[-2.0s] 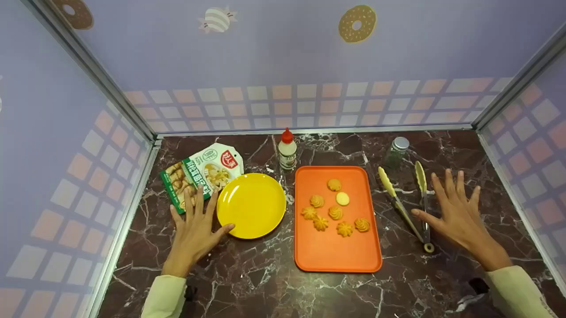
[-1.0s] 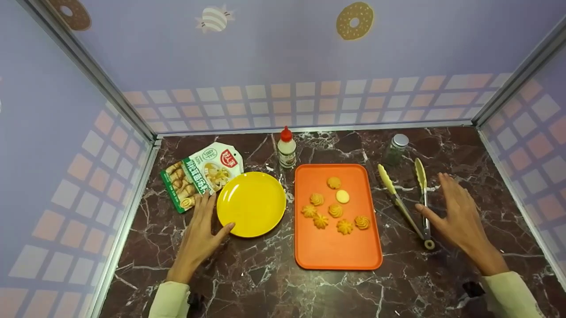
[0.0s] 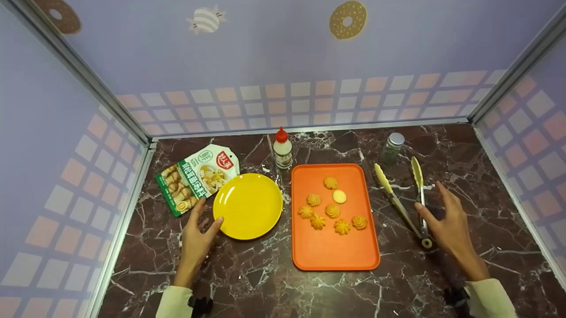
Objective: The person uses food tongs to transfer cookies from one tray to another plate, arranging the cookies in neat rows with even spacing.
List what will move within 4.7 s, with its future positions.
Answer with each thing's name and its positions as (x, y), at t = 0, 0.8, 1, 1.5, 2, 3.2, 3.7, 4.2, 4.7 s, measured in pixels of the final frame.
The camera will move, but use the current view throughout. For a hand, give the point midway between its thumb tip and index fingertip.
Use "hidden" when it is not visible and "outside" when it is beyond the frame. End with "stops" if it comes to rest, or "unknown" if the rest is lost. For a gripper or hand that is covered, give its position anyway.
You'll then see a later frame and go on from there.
right hand: (424, 190) (417, 192) (415, 192) (411, 192) (409, 191) (406, 196) (406, 200) stops

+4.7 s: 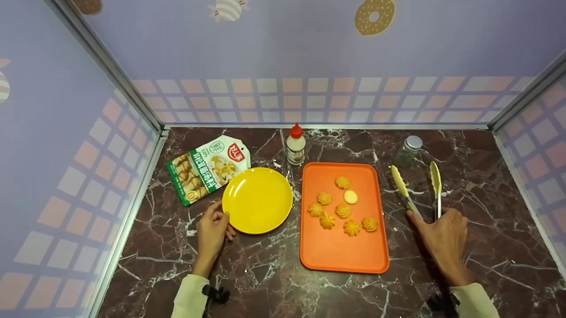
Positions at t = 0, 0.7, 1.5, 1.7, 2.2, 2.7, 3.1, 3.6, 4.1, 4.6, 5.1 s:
metal tongs with yellow tips: (424, 205) (426, 204) (427, 202) (427, 202) (429, 199) (431, 197) (430, 195) (422, 192) (407, 193) (395, 191) (391, 193)
right hand: (420, 209) (424, 206) (427, 206) (427, 207) (430, 204) (433, 199) (432, 197) (425, 198) (413, 196) (400, 194) (396, 195)

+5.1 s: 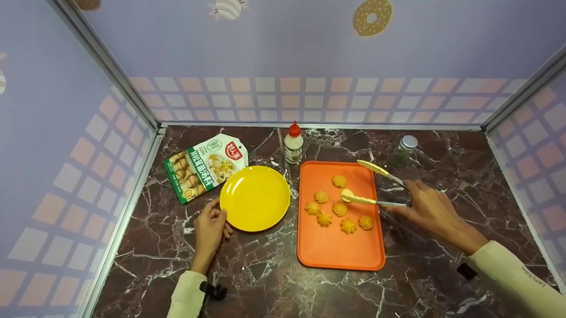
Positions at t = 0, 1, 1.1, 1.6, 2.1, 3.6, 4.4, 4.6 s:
metal tongs with yellow tips: (387, 192) (385, 199) (385, 199) (383, 200) (382, 202) (367, 199) (353, 196) (350, 195)
pale round cookie: (347, 194) (347, 194) (347, 194) (347, 194) (347, 195) (334, 189) (320, 189) (316, 188)
right hand: (392, 193) (392, 205) (392, 204) (385, 202) (384, 204) (372, 201) (360, 200) (356, 198)

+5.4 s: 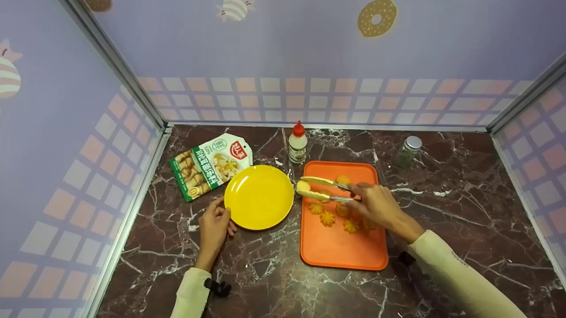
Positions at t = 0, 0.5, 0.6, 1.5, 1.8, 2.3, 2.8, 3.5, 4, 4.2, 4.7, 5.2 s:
metal tongs with yellow tips: (335, 192) (325, 190) (323, 190) (306, 185) (299, 183) (291, 182) (284, 182) (276, 184) (276, 181) (279, 180) (293, 182) (315, 185)
pale round cookie: (303, 186) (294, 186) (292, 185) (275, 183) (269, 182) (262, 181) (256, 180) (249, 182) (249, 179) (251, 178) (263, 179) (284, 180)
right hand: (340, 193) (330, 191) (329, 190) (310, 185) (303, 185) (297, 186) (290, 183) (281, 184) (282, 183) (286, 182) (301, 183) (324, 187)

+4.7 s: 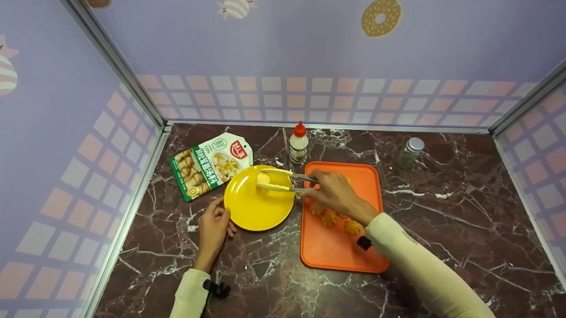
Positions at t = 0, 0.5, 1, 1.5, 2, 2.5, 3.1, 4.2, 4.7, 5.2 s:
metal tongs with yellow tips: (294, 183) (316, 186) (322, 186) (299, 187) (285, 185) (279, 182) (277, 183) (295, 184) (319, 183) (340, 185)
pale round cookie: (264, 179) (285, 181) (290, 181) (268, 185) (255, 184) stops
right hand: (302, 184) (325, 189) (331, 188) (306, 187) (292, 183) (287, 181) (284, 182) (302, 183) (327, 184) (348, 187)

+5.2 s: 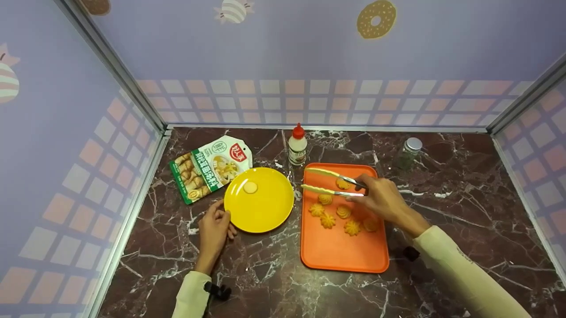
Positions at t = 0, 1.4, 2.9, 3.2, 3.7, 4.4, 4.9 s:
metal tongs with yellow tips: (340, 185) (368, 185) (373, 189) stops
right hand: (348, 188) (375, 187) (380, 193) stops

